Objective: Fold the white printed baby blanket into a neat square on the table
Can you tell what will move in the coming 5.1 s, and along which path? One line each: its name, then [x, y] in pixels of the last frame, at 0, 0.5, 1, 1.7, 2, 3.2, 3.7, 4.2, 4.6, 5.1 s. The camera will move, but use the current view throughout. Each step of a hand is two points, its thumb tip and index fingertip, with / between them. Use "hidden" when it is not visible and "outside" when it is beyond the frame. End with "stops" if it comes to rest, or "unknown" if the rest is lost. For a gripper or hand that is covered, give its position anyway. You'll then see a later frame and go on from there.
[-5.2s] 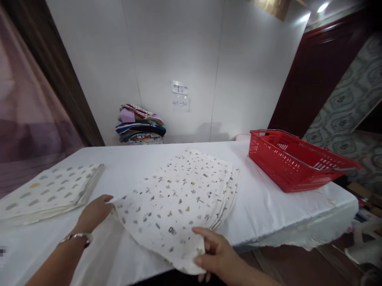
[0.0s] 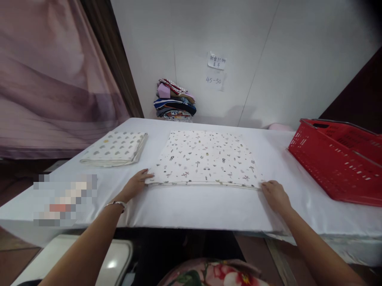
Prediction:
left hand: [145, 181]/[152, 176] [200, 182]/[201, 182] [198, 180]/[199, 183] [200, 181]/[201, 183] [200, 181]/[200, 183] [202, 184]/[201, 180] [198, 179]/[199, 180] [202, 184]/[203, 184] stops
right hand: [263, 186]/[260, 185] [218, 181]/[216, 182] [220, 181]/[217, 183] [218, 183]/[215, 183] [218, 182]/[214, 182] [217, 182]/[214, 180] [218, 181]/[215, 181] [218, 183]/[213, 183] [215, 184]/[212, 181] [217, 185]/[213, 185]

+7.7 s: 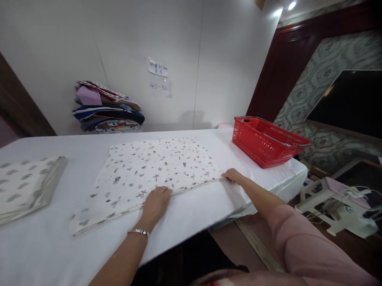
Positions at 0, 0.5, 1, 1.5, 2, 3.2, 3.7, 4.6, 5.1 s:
white printed baby blanket: [156, 172] [162, 168] [169, 173] [176, 172] [177, 173] [171, 172] stops
left hand: [169, 194]/[172, 193] [170, 197]/[173, 197] [175, 202]/[179, 197] [172, 202]/[172, 198] [121, 216]/[128, 211] [88, 222]/[90, 221] [92, 223]/[94, 221] [86, 229]/[85, 225] [86, 226]/[89, 224]
right hand: [223, 175]/[226, 179] [226, 174]/[228, 178] [216, 180]/[214, 178] [177, 200]/[171, 198] [177, 200]/[172, 199] [94, 217]/[89, 222] [97, 216]/[91, 222] [91, 227]/[81, 231] [93, 223]/[88, 230]

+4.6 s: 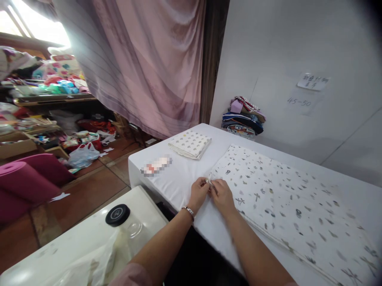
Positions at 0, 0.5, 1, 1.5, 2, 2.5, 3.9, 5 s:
white printed baby blanket: [283, 199] [283, 198] [282, 198] [282, 197] [281, 197] [281, 198] [281, 197] [270, 183]
right hand: [212, 186]/[208, 183] [214, 185]/[210, 186] [222, 181]/[217, 179] [214, 184]/[211, 186] [213, 185]/[212, 184] [218, 183]/[215, 182] [214, 184]/[211, 185] unknown

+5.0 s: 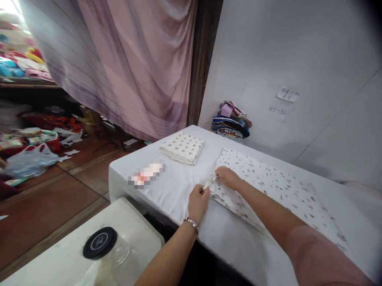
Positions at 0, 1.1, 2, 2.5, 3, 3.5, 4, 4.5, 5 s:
white printed baby blanket: [272, 188] [277, 200] [273, 196] stops
left hand: [209, 189]/[208, 192] [204, 189]/[202, 190] [206, 189]/[200, 184] [217, 196]/[217, 193] [239, 210]/[236, 213] [239, 213]/[235, 214] [239, 212]/[236, 213] [240, 216]/[238, 214] [240, 212]/[236, 212]

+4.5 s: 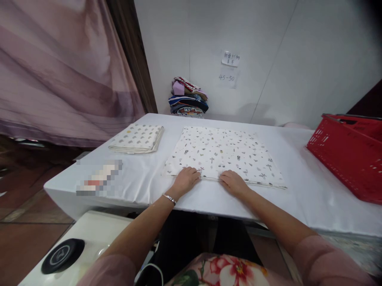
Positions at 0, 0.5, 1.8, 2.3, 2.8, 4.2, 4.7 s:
left hand: [200, 178]/[199, 177] [200, 175]/[198, 176] [207, 178]/[207, 180] [207, 177]/[209, 179] [206, 177]/[209, 179] [198, 179]/[204, 175] [206, 179]/[208, 179]

